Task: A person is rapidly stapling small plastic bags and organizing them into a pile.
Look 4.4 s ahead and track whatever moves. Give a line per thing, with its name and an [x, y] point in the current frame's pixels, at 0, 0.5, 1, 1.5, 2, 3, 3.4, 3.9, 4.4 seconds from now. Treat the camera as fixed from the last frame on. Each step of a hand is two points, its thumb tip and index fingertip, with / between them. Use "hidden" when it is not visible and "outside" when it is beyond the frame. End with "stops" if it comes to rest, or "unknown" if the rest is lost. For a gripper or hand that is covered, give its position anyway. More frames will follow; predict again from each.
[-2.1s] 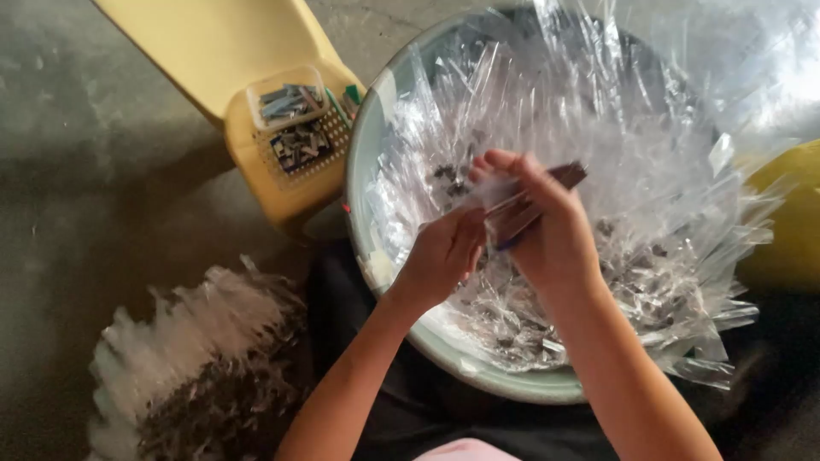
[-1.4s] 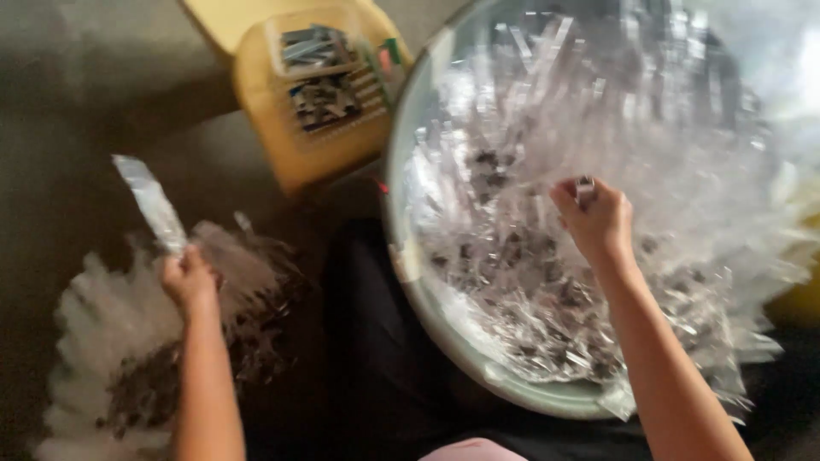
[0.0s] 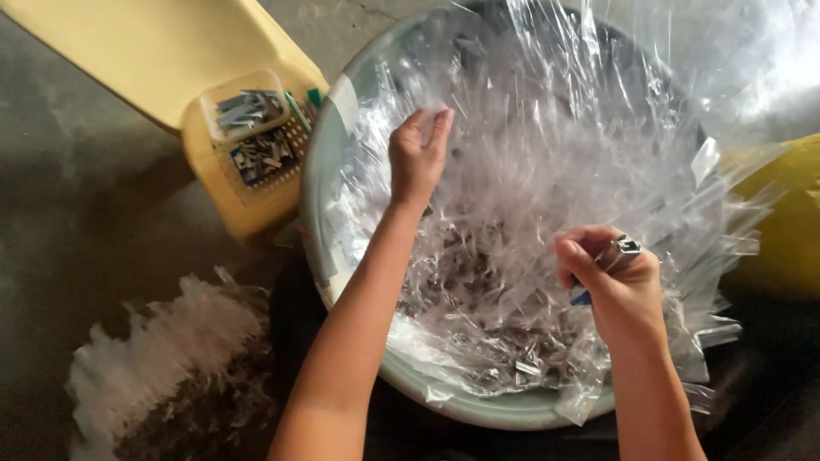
metal stapler with blue tip: [611, 264] [566, 228] [585, 217] [581, 213] [550, 237] [490, 228] [547, 181] [484, 229] [436, 266]
bundle of clear plastic bags: [551, 256] [488, 227] [485, 233] [493, 238] [474, 259] [458, 255] [321, 311] [210, 326] hidden
left hand: [452, 111]/[452, 119] [495, 230]/[469, 203] [459, 244]/[468, 203] [463, 290]/[473, 217] [454, 281]/[476, 294] [452, 275]/[461, 303] [322, 331]/[331, 340] [232, 344]/[195, 349] [287, 245]/[280, 222]
right hand: [561, 248]/[567, 243] [503, 214]/[508, 203] [519, 207]/[521, 173] [531, 219]/[517, 156] [496, 261]/[483, 243] [490, 169]/[464, 214] [554, 123]/[541, 171] [388, 342]/[386, 311] [413, 273]/[420, 280]

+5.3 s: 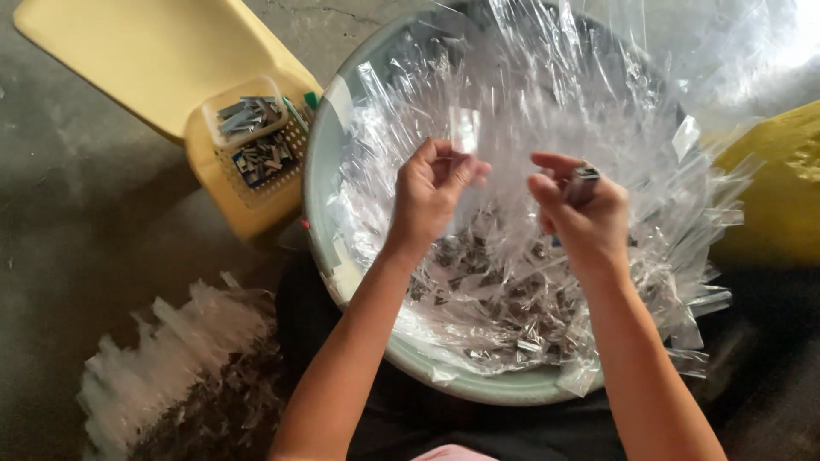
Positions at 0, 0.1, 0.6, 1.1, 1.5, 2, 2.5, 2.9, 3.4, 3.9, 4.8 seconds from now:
metal stapler with blue tip: [577, 195] [560, 186] [554, 204] [543, 201] [644, 189] [639, 194] [601, 161] [561, 194] [538, 206] [535, 184] [556, 170]
bundle of clear plastic bags: [519, 205] [498, 188] [462, 199] [473, 221] [538, 229] [566, 194] [514, 170] [486, 212] [466, 224] [465, 213] [267, 247]
left hand: [477, 161]/[469, 158] [493, 179]/[480, 173] [436, 182]/[429, 176] [460, 223]/[478, 219] [451, 241]/[453, 243] [415, 107]/[417, 111] [475, 146]/[483, 117] [461, 223]/[476, 193] [433, 225]/[472, 222] [439, 241]/[458, 267] [274, 333]/[282, 327]
right hand: [536, 183]/[545, 165] [510, 176]/[519, 155] [496, 207]/[492, 168] [484, 210]/[487, 175] [582, 193]/[591, 196] [580, 201]/[588, 187] [542, 171]/[544, 114] [509, 206]/[495, 169] [484, 235]/[462, 172] [479, 176]/[481, 148] [535, 165]/[553, 157]

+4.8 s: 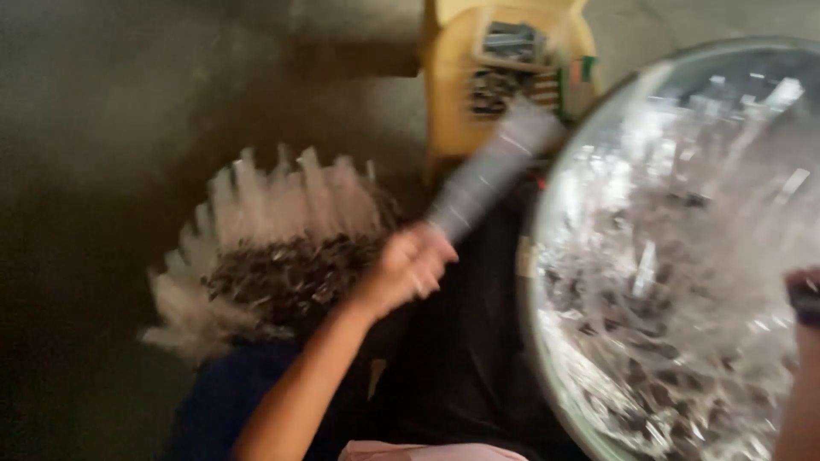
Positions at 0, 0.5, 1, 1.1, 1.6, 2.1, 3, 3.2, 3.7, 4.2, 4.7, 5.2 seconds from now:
metal stapler with blue tip: [806, 297] [806, 332] [648, 266] [640, 265] outside outside outside outside outside outside outside outside
bundle of clear plastic bags: [480, 179] [320, 206] hidden hidden hidden hidden hidden hidden hidden hidden hidden hidden
bundle of clear plastic bags: hidden hidden hidden hidden [806, 367] [794, 359] outside outside outside outside outside [816, 306]
left hand: [435, 256]/[441, 255] [328, 251]/[307, 233] [565, 177]/[581, 153] [633, 208]/[661, 180] [744, 375]/[722, 388] [760, 373]/[773, 391] [696, 233]/[686, 208] [727, 239]/[723, 242] outside [685, 362]/[689, 354] [717, 223]/[708, 230] outside
right hand: [782, 275]/[815, 283] [753, 296]/[771, 313] [616, 272]/[645, 271] [626, 273]/[642, 267] outside outside/[818, 311] outside outside outside outside outside outside

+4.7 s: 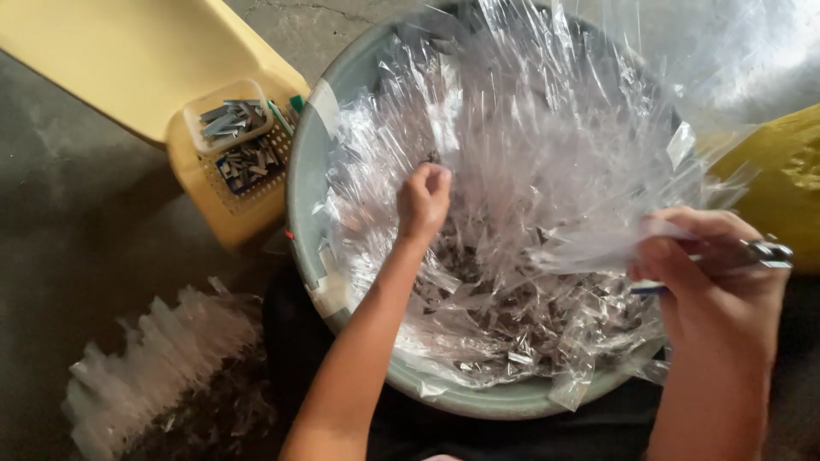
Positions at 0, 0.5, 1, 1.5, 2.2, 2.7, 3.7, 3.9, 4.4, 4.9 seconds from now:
metal stapler with blue tip: [730, 261] [535, 230] [563, 224] [553, 226] [502, 207] [542, 172] [554, 259] [568, 255] [514, 317] [728, 293]
bundle of clear plastic bags: [609, 247] [464, 228] [483, 244] [472, 247] [464, 225] [474, 257] [169, 352] [187, 349] hidden hidden
bundle of clear plastic bags: hidden hidden hidden hidden hidden hidden [496, 258] [512, 256] [454, 308] [585, 261]
left hand: [447, 173]/[448, 180] [454, 227]/[443, 208] [453, 292]/[460, 241] [487, 287]/[500, 275] [445, 262]/[451, 287] [458, 298]/[463, 313] [195, 366]/[178, 371] [229, 373]/[208, 376] [365, 318]/[343, 266] [520, 231]/[511, 223]
right hand: [647, 255]/[667, 233] [479, 230]/[478, 194] [510, 235]/[499, 188] [484, 242]/[488, 239] [511, 142]/[468, 185] [551, 105]/[536, 167] [529, 271]/[534, 250] [545, 265]/[546, 248] [492, 318]/[487, 312] [663, 266]/[667, 269]

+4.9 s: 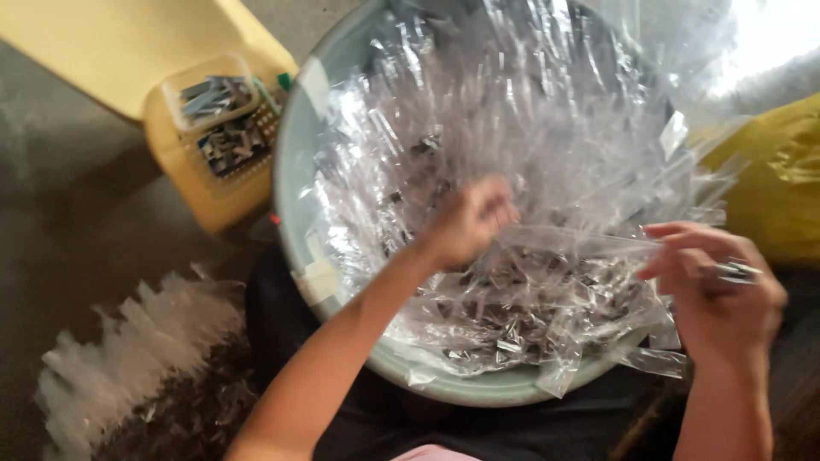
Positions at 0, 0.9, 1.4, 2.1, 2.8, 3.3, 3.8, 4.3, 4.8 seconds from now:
metal stapler with blue tip: [726, 275] [640, 265] [549, 192] [540, 210] [675, 212] [582, 190] [541, 185] [466, 194] [519, 196]
bundle of clear plastic bags: [583, 243] [516, 257] [463, 188] [467, 230] [539, 207] [490, 223] [466, 200] [451, 216] [150, 249]
left hand: [518, 214]/[509, 205] [407, 119]/[417, 96] [442, 223]/[444, 221] [439, 234]/[451, 227] [423, 239]/[418, 227] [414, 146]/[432, 134] [451, 239]/[469, 259] [433, 251]/[438, 275] [177, 315]/[188, 319]
right hand: [662, 249]/[666, 251] [556, 243]/[564, 234] [495, 178]/[495, 167] [478, 220]/[484, 220] [593, 203]/[605, 221] [506, 200]/[508, 166] [474, 185]/[479, 170] [467, 128]/[444, 181] [472, 139]/[481, 156]

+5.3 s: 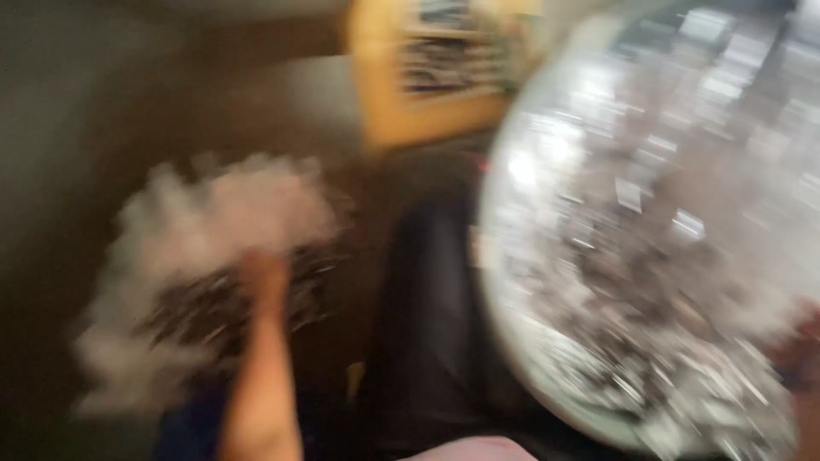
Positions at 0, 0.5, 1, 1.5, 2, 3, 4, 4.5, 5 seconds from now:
metal stapler with blue tip: [763, 277] [750, 279] outside outside outside outside [760, 232] hidden hidden
bundle of clear plastic bags: hidden hidden [759, 294] [772, 264] [748, 261] [737, 272] [671, 259] [269, 150] [242, 218]
left hand: [279, 254]/[253, 253] [668, 191]/[690, 152] [729, 173]/[721, 176] [816, 230]/[800, 208] [804, 283]/[799, 268] [799, 293]/[749, 292] [673, 284]/[660, 312] [286, 212]/[293, 214] [256, 266]/[250, 270]
right hand: [799, 305]/[799, 308] [721, 269]/[736, 270] [794, 292]/[808, 280] outside outside [795, 298]/[780, 247] outside/[734, 226] [714, 185]/[705, 210] [738, 334]/[734, 328]

